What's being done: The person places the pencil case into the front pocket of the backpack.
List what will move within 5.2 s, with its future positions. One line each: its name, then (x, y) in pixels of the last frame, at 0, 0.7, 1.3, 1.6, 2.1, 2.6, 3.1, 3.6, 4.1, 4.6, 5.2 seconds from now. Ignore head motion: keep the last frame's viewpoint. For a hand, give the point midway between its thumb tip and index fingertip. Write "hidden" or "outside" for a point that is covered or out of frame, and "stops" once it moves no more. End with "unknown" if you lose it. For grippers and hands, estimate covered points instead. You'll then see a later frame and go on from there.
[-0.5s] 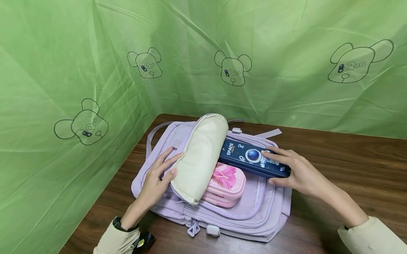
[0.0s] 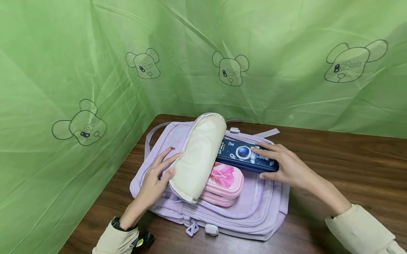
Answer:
dark blue astronaut pencil case: (248, 155) (251, 156) (252, 155) (249, 154) (243, 152) (238, 152) (234, 151) stops
right hand: (256, 164) (286, 162) (286, 163) (282, 161) (273, 160) (265, 159) (253, 157) (241, 154) (238, 152) (246, 160) (277, 179)

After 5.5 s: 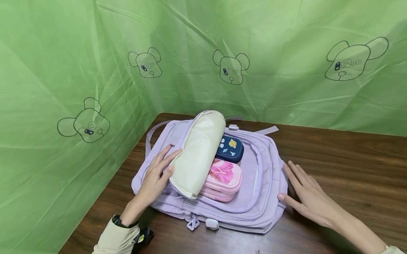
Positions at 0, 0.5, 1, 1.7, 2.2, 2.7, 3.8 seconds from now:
lilac backpack's cream-lined pocket flap: (198, 153) (198, 153) (198, 153) (201, 153) (210, 155) (221, 156) (235, 165)
left hand: (174, 160) (174, 159) (174, 158) (180, 158) (199, 159) (219, 169) (252, 194)

